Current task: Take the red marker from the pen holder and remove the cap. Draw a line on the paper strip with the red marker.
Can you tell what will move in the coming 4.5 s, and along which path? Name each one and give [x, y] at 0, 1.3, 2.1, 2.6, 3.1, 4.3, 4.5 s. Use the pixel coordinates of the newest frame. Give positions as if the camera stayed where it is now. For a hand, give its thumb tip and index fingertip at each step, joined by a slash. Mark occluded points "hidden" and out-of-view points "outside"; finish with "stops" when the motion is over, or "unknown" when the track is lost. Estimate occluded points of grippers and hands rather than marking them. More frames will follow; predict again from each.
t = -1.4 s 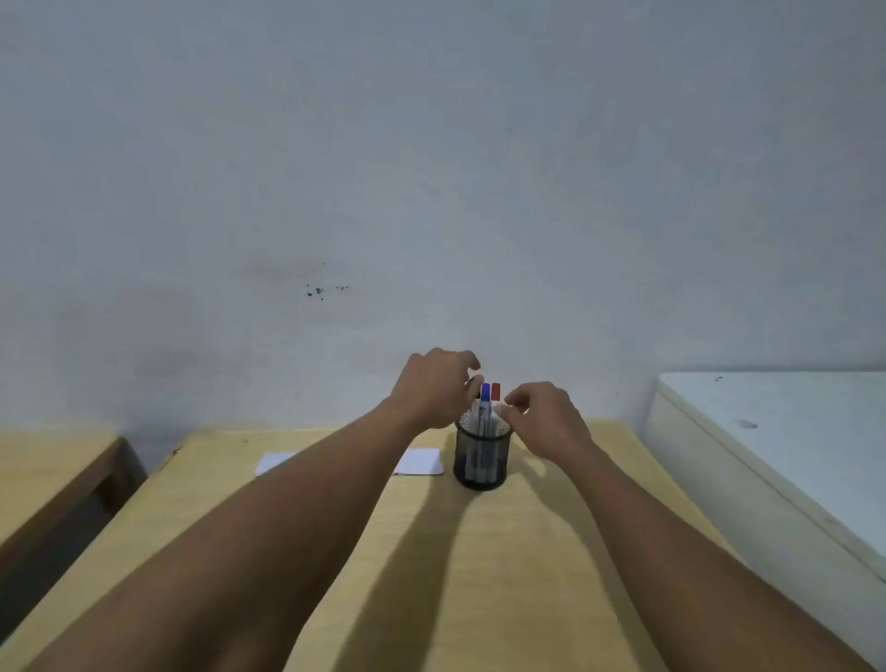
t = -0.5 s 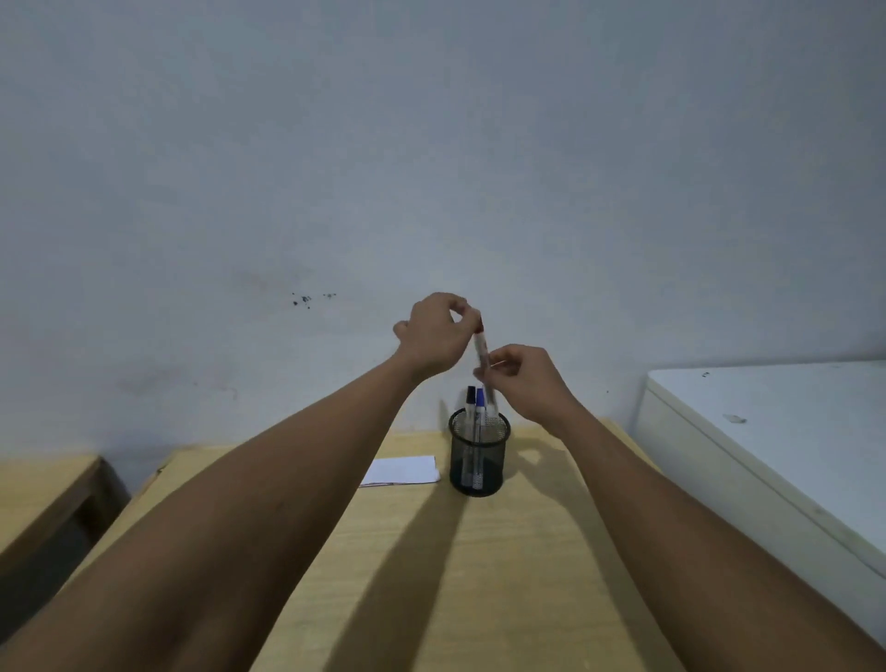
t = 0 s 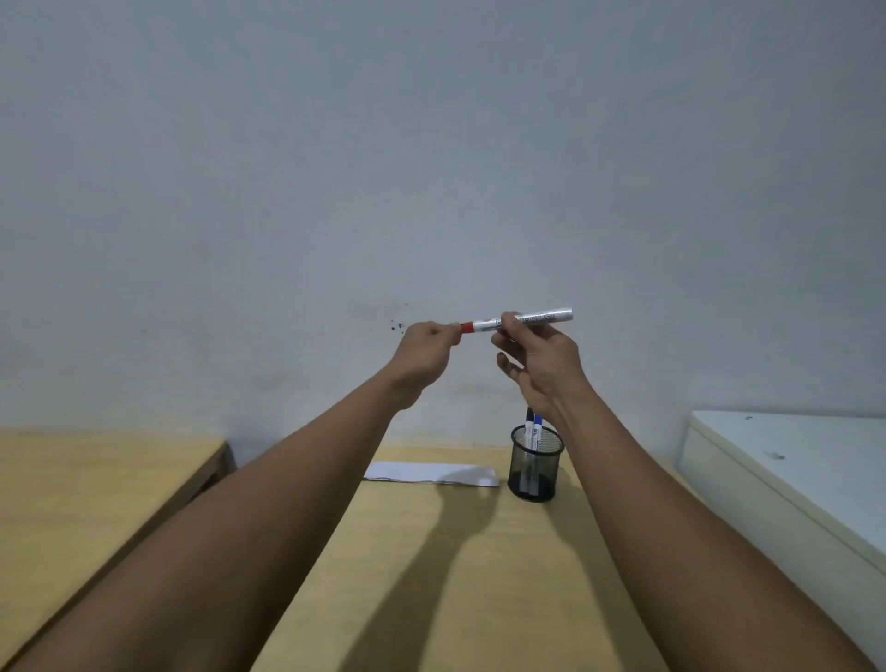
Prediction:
red marker with white barrel: [521, 320] [403, 423] [398, 466] [399, 469] [389, 469] stops
red marker cap: [465, 328] hidden [324, 469] stops
left hand: [454, 322]/[460, 341] [333, 443]/[330, 446] [326, 465]/[323, 449] [346, 520]/[351, 512] [343, 522]/[348, 515] [352, 534]/[347, 514] [353, 534]/[348, 516]
right hand: [500, 319]/[503, 319] [377, 428]/[385, 430] [369, 469]/[377, 470] [369, 476]/[377, 479] [362, 477]/[363, 484] [356, 479]/[357, 491] [356, 480]/[358, 495]

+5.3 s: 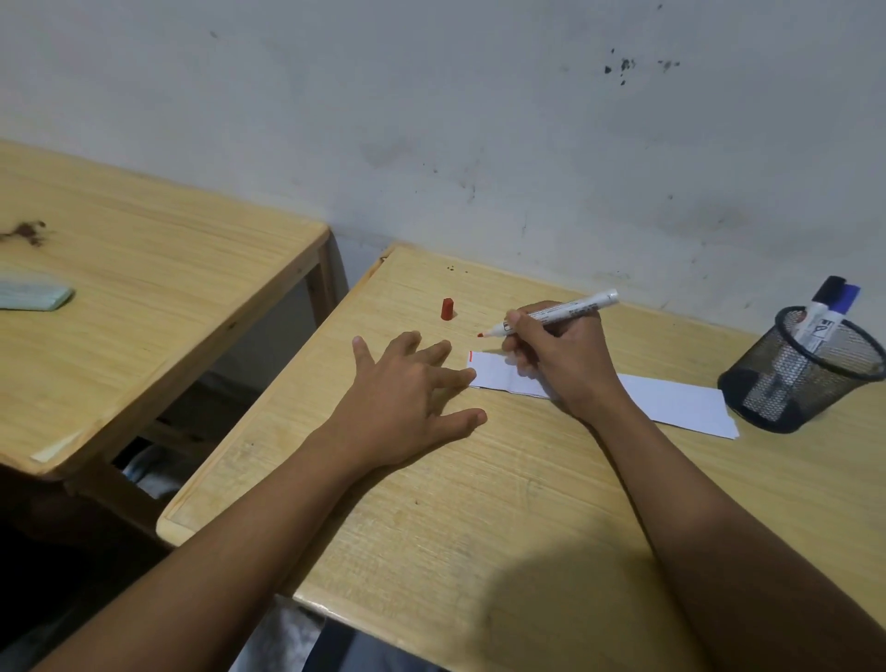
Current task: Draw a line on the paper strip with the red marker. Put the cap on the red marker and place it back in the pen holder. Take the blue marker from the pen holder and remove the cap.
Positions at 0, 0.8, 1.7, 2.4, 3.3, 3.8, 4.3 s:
red marker with white barrel: [552, 313] [587, 296] hidden outside [838, 351] [828, 355] [828, 355]
red marker cap: [447, 309] [451, 297] outside outside hidden hidden [857, 301]
blue marker with white barrel: [810, 346] [810, 346] [810, 346] [810, 346] [810, 346] [821, 348] [833, 344]
blue marker cap: [844, 298] [844, 298] [844, 298] [844, 298] [844, 298] [860, 282] [865, 290]
left hand: [485, 411]/[475, 370] [453, 296]/[451, 300] outside outside [874, 292]/[860, 272] [862, 278]/[874, 273] [879, 265]/[873, 265]
right hand: [512, 312]/[508, 328] [546, 286]/[538, 295] outside outside [877, 298]/outside [882, 275]/outside outside/[885, 266]

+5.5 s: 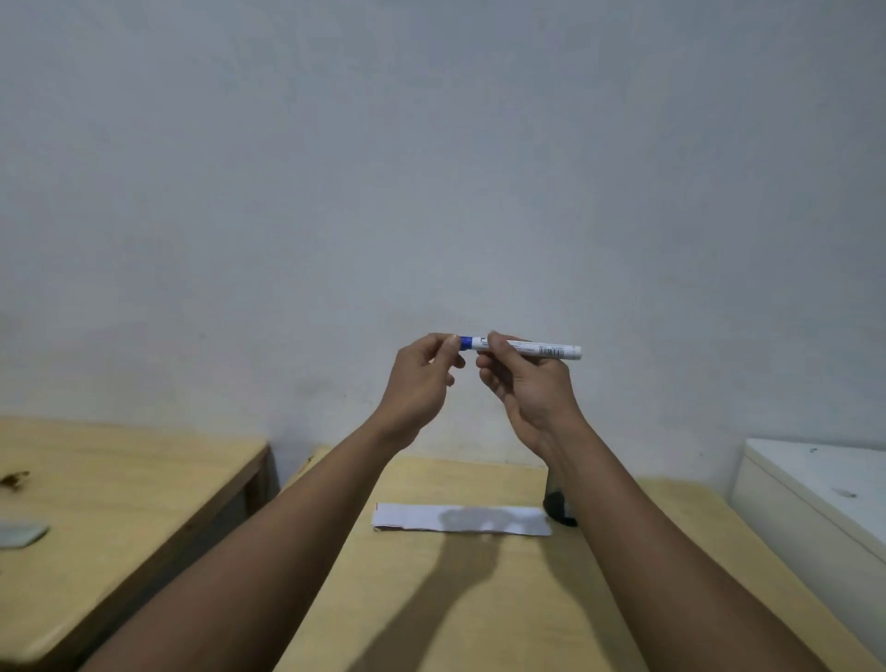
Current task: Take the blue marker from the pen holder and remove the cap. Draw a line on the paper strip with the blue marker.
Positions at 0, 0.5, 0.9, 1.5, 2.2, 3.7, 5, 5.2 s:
blue marker with white barrel: [523, 348] [461, 368] [446, 420] [425, 460] [422, 475] [419, 479] [449, 452] [467, 447]
blue marker cap: [464, 342] [400, 360] [346, 459] [359, 489] [359, 489] [359, 489] [359, 489] [378, 469]
left hand: [452, 332]/[470, 342] [385, 347]/[405, 372] [352, 454]/[335, 471] [367, 480]/[357, 473] [380, 510]/[370, 505] [376, 517]/[371, 506] [366, 478]/[362, 464] [361, 476]/[366, 478]
right hand: [490, 339]/[486, 340] [430, 376]/[428, 360] [419, 429]/[421, 424] [396, 466]/[406, 476] [390, 482]/[392, 495] [387, 486]/[389, 500] [422, 452]/[420, 462] [439, 448]/[439, 448]

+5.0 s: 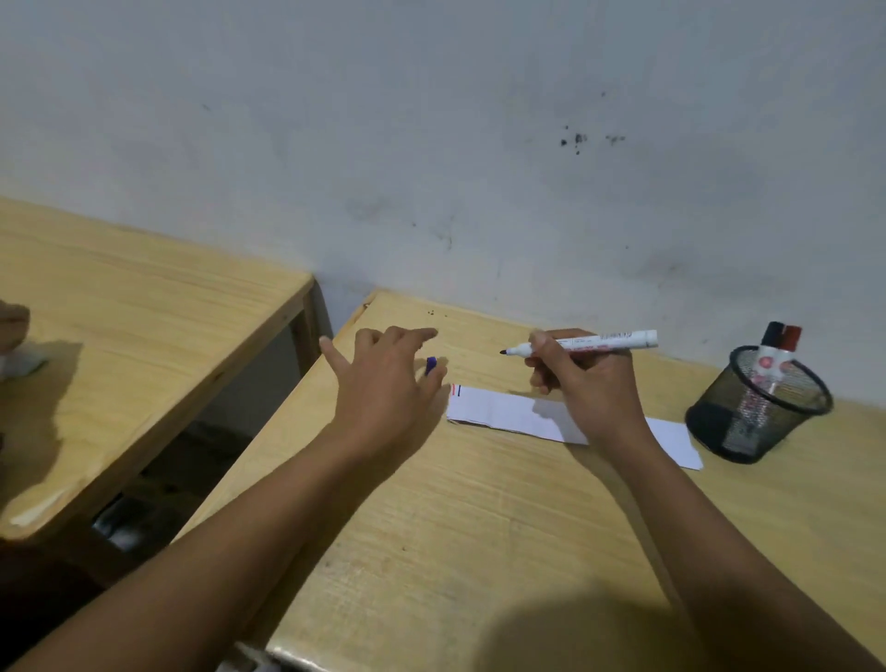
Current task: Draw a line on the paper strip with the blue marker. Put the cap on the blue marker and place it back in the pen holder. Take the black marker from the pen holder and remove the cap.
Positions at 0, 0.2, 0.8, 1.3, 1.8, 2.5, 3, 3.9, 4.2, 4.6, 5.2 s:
blue marker with white barrel: [581, 344] [621, 345] outside hidden outside outside [818, 365] [766, 391] stops
blue marker cap: [431, 366] [465, 351] [738, 237] outside outside outside [847, 310] [780, 336] stops
black marker with white barrel: [753, 384] [753, 384] [753, 384] [753, 384] [753, 384] [753, 384] [753, 384] outside outside outside [673, 251]
black marker cap: [773, 334] [773, 334] [773, 334] [773, 334] [773, 334] [773, 334] [773, 334] hidden hidden hidden [558, 233]
left hand: [444, 358]/[438, 334] [435, 351]/[442, 352] [742, 212]/[721, 228] outside outside outside/[880, 236] [785, 343]/[771, 305] outside/[856, 167] outside outside [579, 197]/[569, 242]
right hand: [536, 336]/[530, 350] [572, 339]/[569, 338] [884, 245]/[871, 232] outside outside outside [816, 337]/[855, 281] outside outside outside [626, 252]/[628, 225]

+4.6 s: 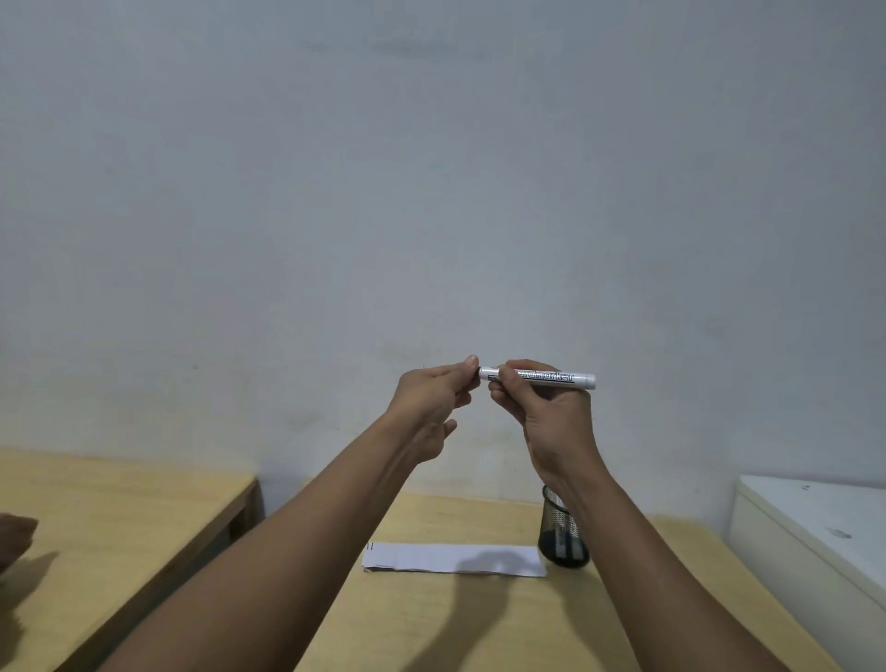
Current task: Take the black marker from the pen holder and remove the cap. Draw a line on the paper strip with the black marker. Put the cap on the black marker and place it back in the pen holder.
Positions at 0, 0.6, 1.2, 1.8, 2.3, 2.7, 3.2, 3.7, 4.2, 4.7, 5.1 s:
black marker with white barrel: [536, 378] [459, 428] [434, 495] [424, 513] [422, 520] [420, 519] [421, 520] [419, 522] [438, 496] [479, 482] [521, 413]
black marker cap: hidden [408, 423] [360, 504] [359, 515] [359, 515] [359, 515] [359, 515] [359, 515] [359, 515] [397, 463] [437, 409]
left hand: [479, 358]/[482, 371] [414, 406]/[414, 427] [370, 501]/[363, 498] [379, 545]/[362, 534] [377, 551]/[371, 541] [376, 553]/[369, 541] [376, 553]/[369, 540] [375, 554]/[369, 542] [376, 551]/[362, 536] [367, 500]/[372, 505] [432, 402]/[437, 410]
right hand: [503, 372]/[504, 368] [432, 429]/[430, 417] [405, 495]/[415, 496] [395, 510]/[397, 518] [390, 522]/[392, 529] [387, 524]/[388, 530] [387, 523]/[389, 532] [385, 527]/[387, 535] [405, 495]/[410, 491] [449, 481]/[451, 476] [487, 410]/[487, 407]

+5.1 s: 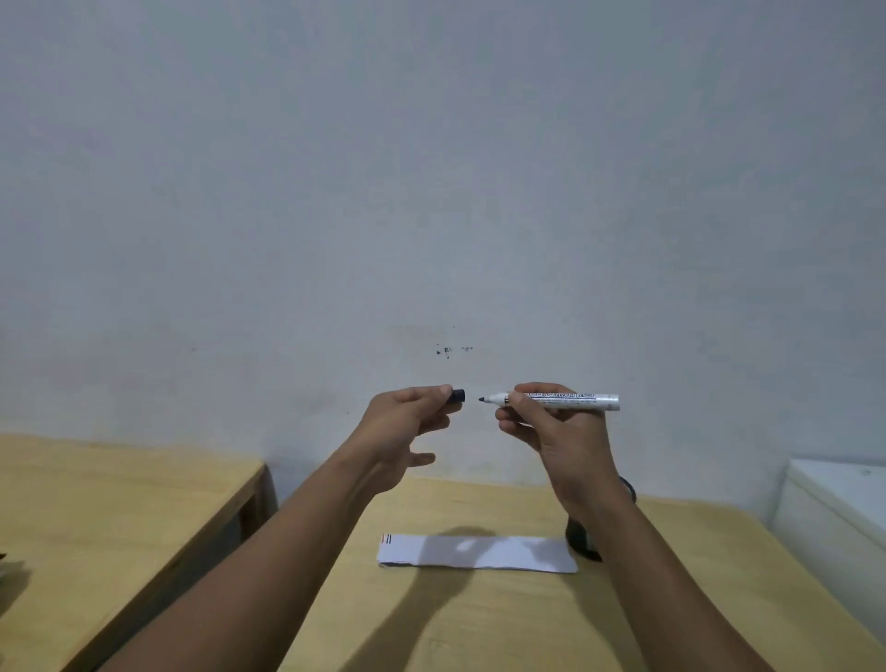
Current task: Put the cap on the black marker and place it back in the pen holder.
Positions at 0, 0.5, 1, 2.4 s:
black marker with white barrel: [552, 400] [615, 363] [612, 365] [610, 489]
black marker cap: [455, 396] [523, 363] [545, 353] [611, 450]
left hand: [450, 389]/[455, 397] [516, 358]/[519, 362] [544, 352]/[536, 337] [601, 510]/[588, 467]
right hand: [515, 398]/[514, 394] [561, 357]/[560, 355] [588, 342]/[616, 347] [606, 460]/[607, 437]

